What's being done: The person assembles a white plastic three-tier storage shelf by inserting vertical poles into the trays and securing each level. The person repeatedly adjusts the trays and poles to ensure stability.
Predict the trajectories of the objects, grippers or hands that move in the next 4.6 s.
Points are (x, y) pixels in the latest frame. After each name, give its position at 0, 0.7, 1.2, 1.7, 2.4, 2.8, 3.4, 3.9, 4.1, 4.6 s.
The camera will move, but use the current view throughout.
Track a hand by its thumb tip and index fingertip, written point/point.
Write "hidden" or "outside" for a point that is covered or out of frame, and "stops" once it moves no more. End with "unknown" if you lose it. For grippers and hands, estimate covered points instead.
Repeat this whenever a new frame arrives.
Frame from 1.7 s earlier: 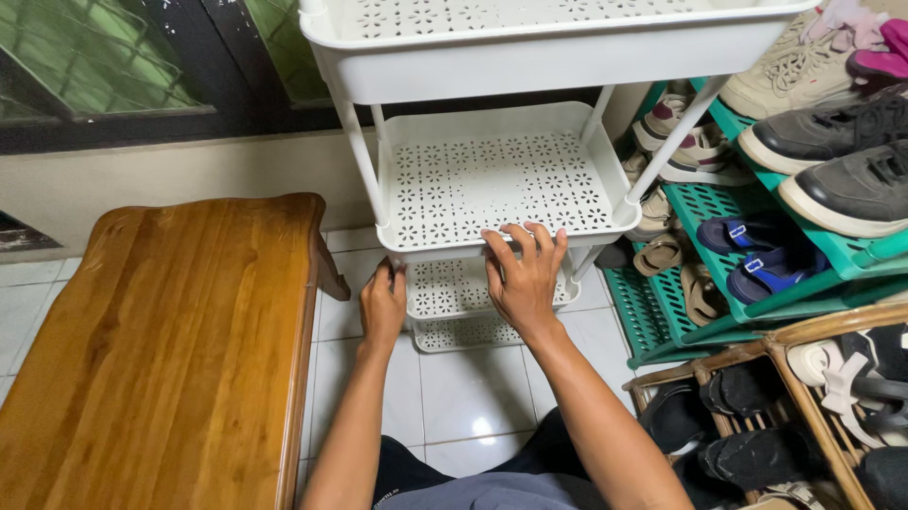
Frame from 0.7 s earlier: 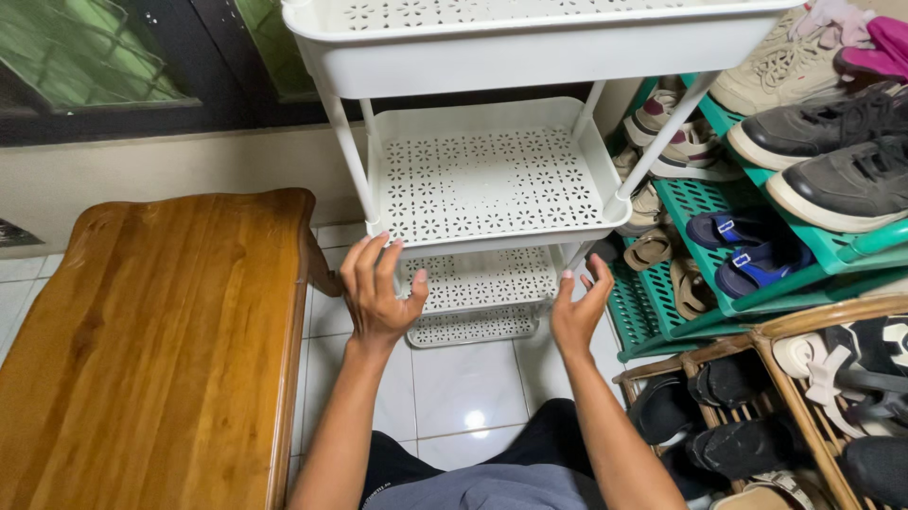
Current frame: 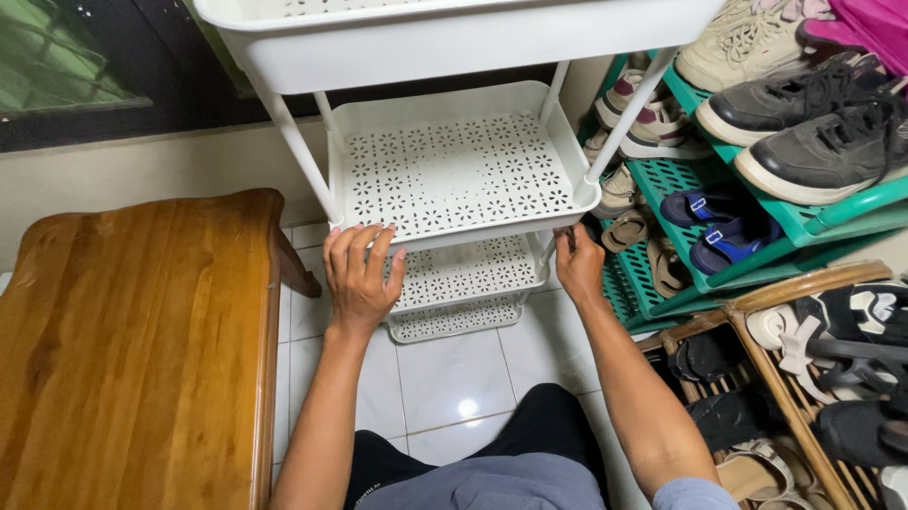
left hand: (400, 250)/(391, 230) (398, 251)/(392, 230) (398, 252)/(392, 232) (392, 322)/(365, 301) (392, 315)/(383, 311) (379, 321)/(364, 309) (477, 235)/(464, 201) (473, 233)/(461, 203) (473, 237)/(462, 208) (475, 240)/(464, 223)
right hand: (560, 233)/(562, 225) (561, 237)/(564, 226) (560, 239)/(566, 219) (560, 237)/(562, 221) (560, 235)/(562, 227) (563, 254)/(568, 239) (529, 298)/(539, 281) (532, 290)/(536, 288) (531, 284)/(537, 281) (624, 197)/(607, 186)

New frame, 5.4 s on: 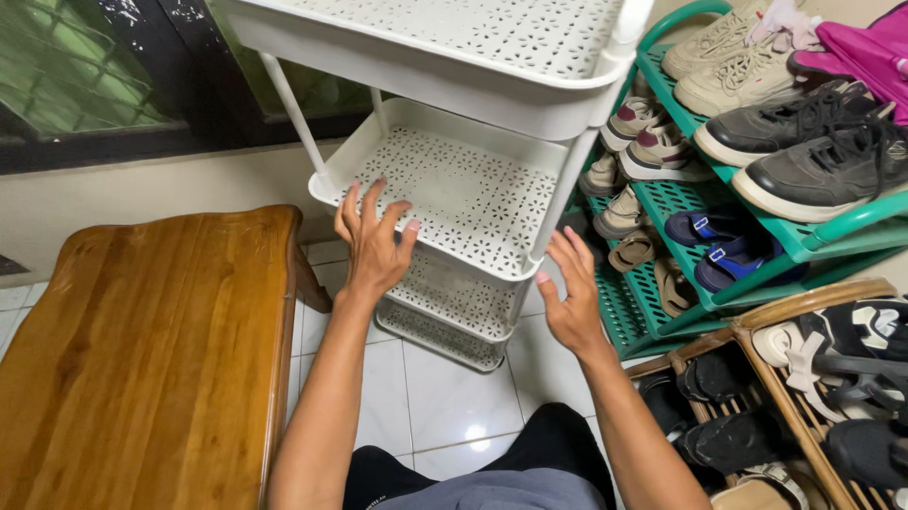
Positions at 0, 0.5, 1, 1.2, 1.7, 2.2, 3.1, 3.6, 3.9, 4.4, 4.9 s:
left hand: (416, 223)/(408, 213) (387, 204)/(366, 165) (388, 212)/(367, 197) (419, 247)/(400, 223) (380, 228)/(379, 204) (409, 228)/(410, 205) (441, 190)/(418, 203) (435, 184)/(414, 206) (433, 187)/(413, 208) (388, 259)/(349, 232) (428, 301)/(424, 293)
right hand: (540, 273)/(543, 243) (481, 308)/(482, 279) (516, 271)/(533, 244) (572, 216)/(578, 192) (535, 253)/(536, 233) (555, 203)/(549, 176) (554, 204)/(555, 178) (561, 195)/(552, 177) (557, 191)/(552, 172) (565, 243)/(579, 213) (524, 284)/(526, 266)

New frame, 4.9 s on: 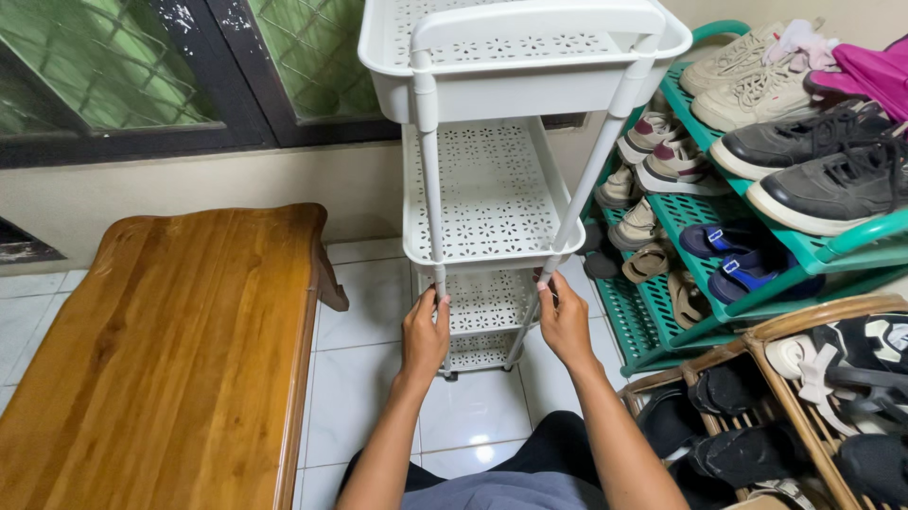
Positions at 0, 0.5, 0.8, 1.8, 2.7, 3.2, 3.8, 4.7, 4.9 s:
left hand: (447, 299)/(442, 291) (446, 297)/(442, 291) (445, 298)/(441, 290) (465, 288)/(448, 296) (453, 287)/(446, 304) (453, 287)/(445, 306) (456, 288)/(447, 305) (437, 358)/(418, 345) (454, 354)/(444, 343)
right hand: (541, 285)/(543, 268) (539, 280)/(543, 264) (539, 281)/(542, 265) (537, 283)/(541, 267) (542, 283)/(540, 265) (539, 288)/(537, 270) (538, 291)/(540, 272) (543, 324)/(551, 300) (536, 329)/(542, 304)

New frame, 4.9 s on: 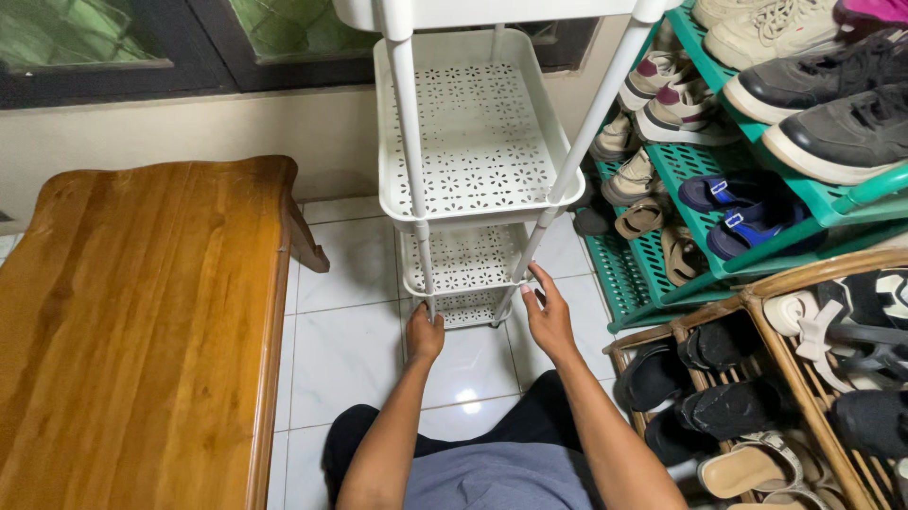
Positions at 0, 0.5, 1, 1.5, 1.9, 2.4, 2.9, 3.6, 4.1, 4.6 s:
left hand: (441, 316)/(430, 304) (443, 297)/(436, 299) (448, 301)/(434, 295) (436, 301)/(433, 305) (434, 304)/(420, 291) (434, 299)/(421, 284) stops
right hand: (526, 290)/(533, 264) (509, 307)/(526, 267) (504, 313)/(519, 270) (504, 316)/(522, 269) (514, 304)/(529, 271) (504, 298)/(507, 287) (504, 294)/(506, 293) (505, 296)/(509, 287) (506, 295)/(506, 286) (534, 288)/(543, 273)

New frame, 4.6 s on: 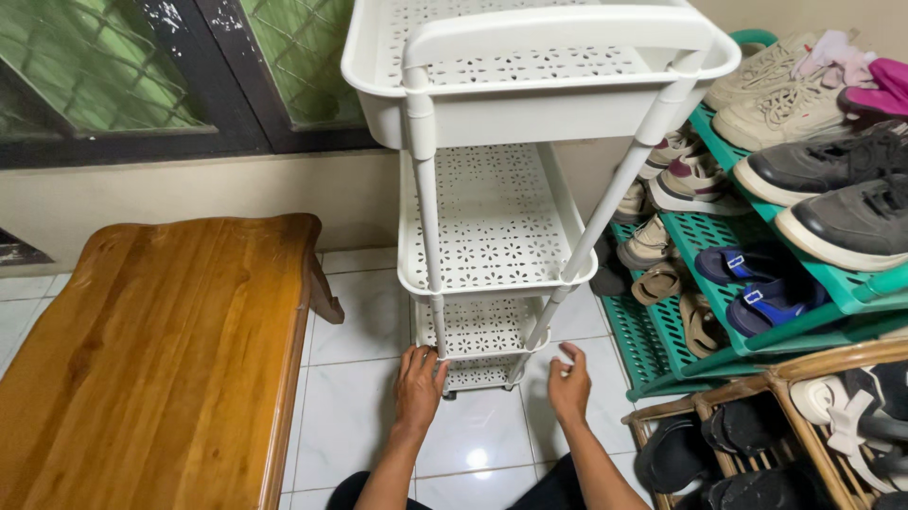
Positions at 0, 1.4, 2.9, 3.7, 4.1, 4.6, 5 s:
left hand: (446, 365)/(437, 355) (461, 254)/(435, 248) (511, 321)/(461, 284) (403, 273)/(401, 256) (404, 265)/(392, 247) (373, 247)/(363, 234) (375, 239)/(360, 222)
right hand: (554, 358)/(564, 342) (569, 284)/(563, 266) (550, 270)/(550, 248) (486, 287)/(488, 267) (544, 260)/(548, 239) (520, 285)/(521, 266) (579, 255)/(596, 232)

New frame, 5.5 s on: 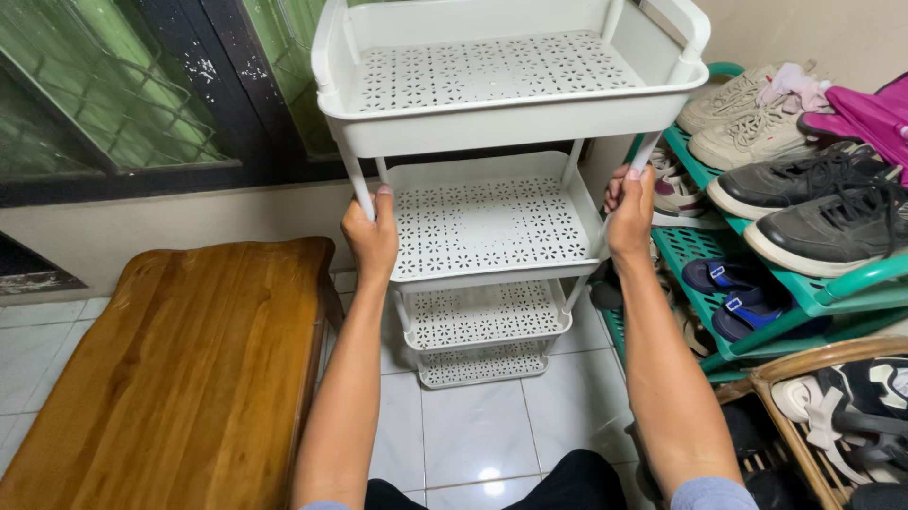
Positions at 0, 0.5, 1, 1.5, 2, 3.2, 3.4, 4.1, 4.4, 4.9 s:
left hand: (386, 190)/(386, 214) (377, 196)/(382, 212) (383, 233)/(377, 215) (384, 257)/(380, 237) (383, 257)/(381, 242) (402, 308)/(392, 289) (396, 299)/(390, 284) (403, 308)/(396, 297) (400, 307)/(396, 303) (402, 308)/(398, 304)
right hand: (631, 170)/(620, 173) (636, 170)/(618, 183) (632, 174)/(616, 183) (604, 236)/(606, 218) (604, 242)/(612, 223) (607, 236)/(613, 222) (606, 235)/(614, 222) (606, 235)/(614, 221) (607, 237)/(613, 222) (584, 289)/(592, 273)

